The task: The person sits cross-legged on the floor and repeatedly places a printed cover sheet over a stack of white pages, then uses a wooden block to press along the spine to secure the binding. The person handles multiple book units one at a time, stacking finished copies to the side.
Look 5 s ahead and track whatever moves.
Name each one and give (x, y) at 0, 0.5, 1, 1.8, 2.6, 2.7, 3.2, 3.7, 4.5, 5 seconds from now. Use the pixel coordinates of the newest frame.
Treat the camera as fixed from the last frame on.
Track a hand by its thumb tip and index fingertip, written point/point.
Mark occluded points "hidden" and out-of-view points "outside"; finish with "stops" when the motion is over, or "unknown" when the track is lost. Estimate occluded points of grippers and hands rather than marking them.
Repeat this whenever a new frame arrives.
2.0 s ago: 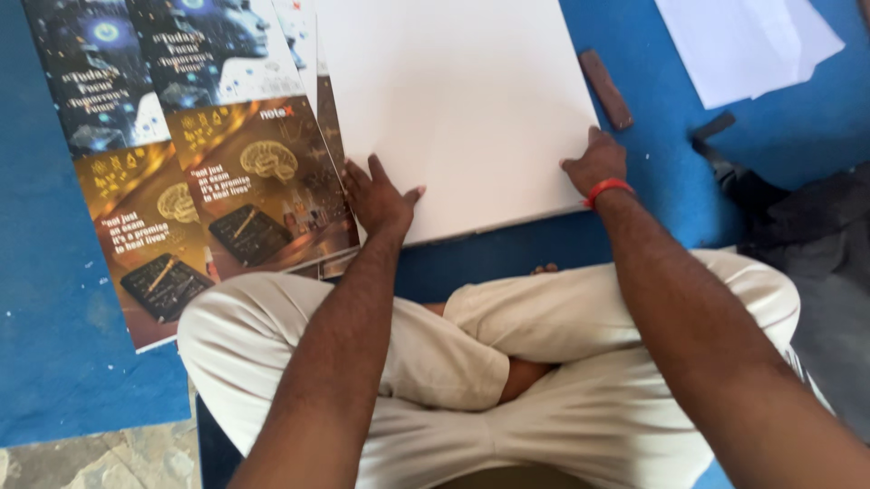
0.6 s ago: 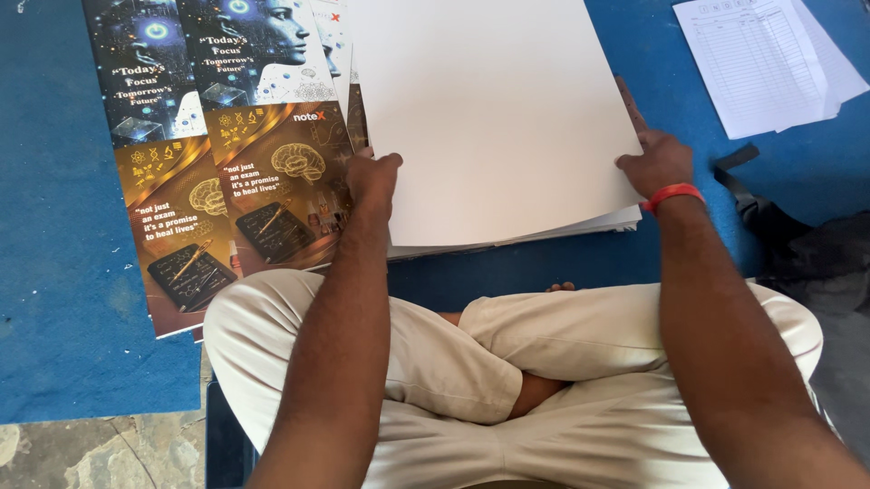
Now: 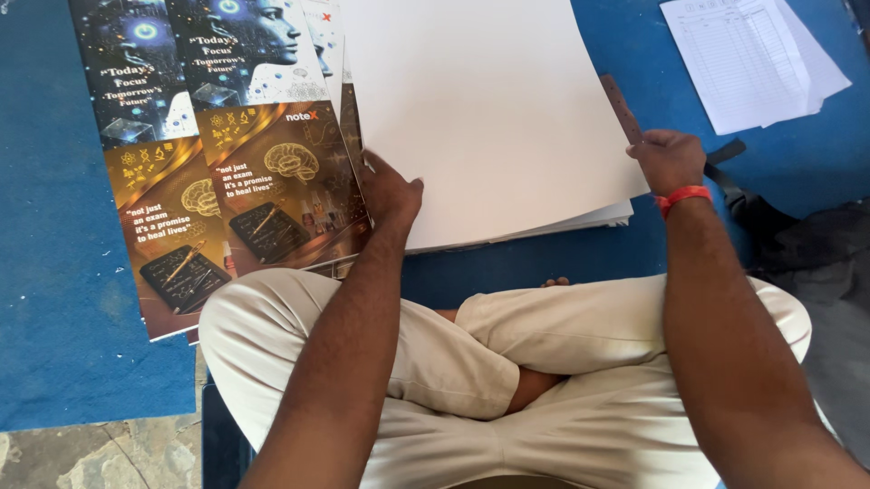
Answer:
printed cover sheet with white pages: (487, 95) (487, 96) (488, 100) (481, 114) (483, 120) (480, 121) (482, 120) stops
left hand: (422, 181)/(359, 152) (443, 212)/(402, 156) (446, 218)/(441, 168) (442, 208)/(436, 158) (443, 209)/(436, 161) (443, 209)/(436, 160) (443, 211)/(435, 163) (443, 211)/(435, 162) (445, 209)/(425, 164) (404, 177)/(369, 158)
right hand: (631, 148)/(644, 135) (637, 146)/(640, 139) (625, 161)/(634, 162) (591, 185)/(584, 185) (485, 220)/(480, 220) (470, 223)/(467, 222) (558, 195)/(550, 192) (659, 167)/(648, 165) (623, 157)/(625, 153) (616, 156)/(622, 145)

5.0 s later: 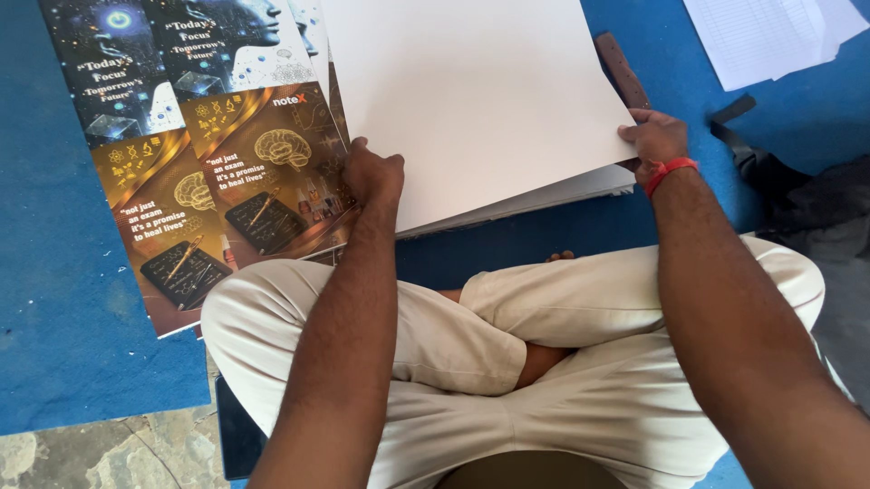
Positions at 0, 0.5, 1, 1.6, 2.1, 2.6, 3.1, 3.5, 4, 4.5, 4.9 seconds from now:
printed cover sheet with white pages: (478, 88) (478, 85) (453, 64) (465, 65) (456, 69) (455, 76) (453, 74) (453, 80) (451, 75) (452, 73) (450, 66)
left hand: (397, 161)/(360, 143) (410, 149)/(367, 112) (432, 129)/(402, 110) (441, 91)/(404, 55) (445, 101)/(412, 57) (413, 101)/(390, 94) (406, 102)/(384, 105) (405, 108)/(386, 110) (407, 100)/(395, 96) (438, 115)/(430, 79) (434, 114)/(428, 77)
right hand: (620, 125)/(626, 112) (614, 150)/(622, 118) (491, 159)/(476, 131) (432, 197)/(426, 166) (449, 56)/outside (446, 86)/(455, 32) (438, 86)/(450, 31) (438, 90)/(450, 38) (438, 92)/(449, 38) (436, 86)/(448, 36) (532, 65)/(537, 36)

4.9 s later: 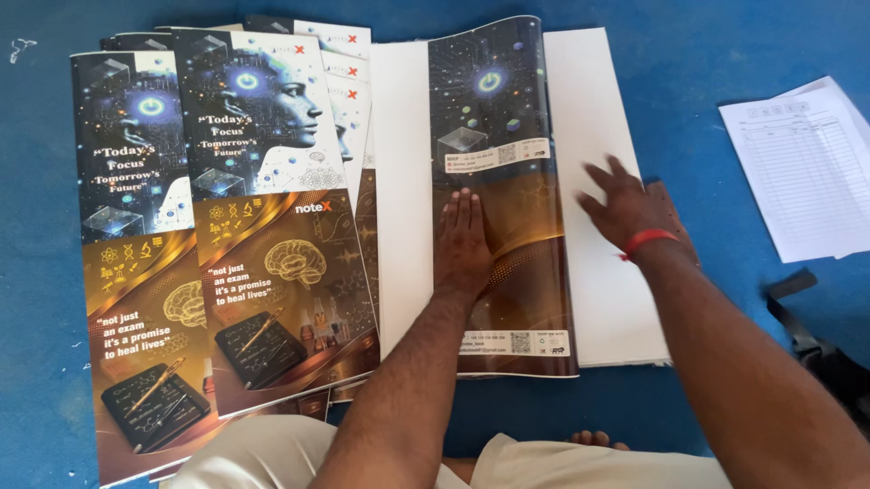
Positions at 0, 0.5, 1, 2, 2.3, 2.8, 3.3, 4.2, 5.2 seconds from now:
brown wooden block: (672, 221) (671, 225) (640, 171) (543, 174) (562, 179) (570, 197) (579, 225) (589, 277) (587, 304)
right hand: (585, 200)/(592, 170) (668, 253)/(684, 239) (655, 202)/(645, 172) (517, 200)/(513, 173) (530, 196)/(537, 171) (527, 227)/(547, 187) (531, 248)/(559, 211) (537, 289)/(575, 253) (549, 318)/(567, 280)

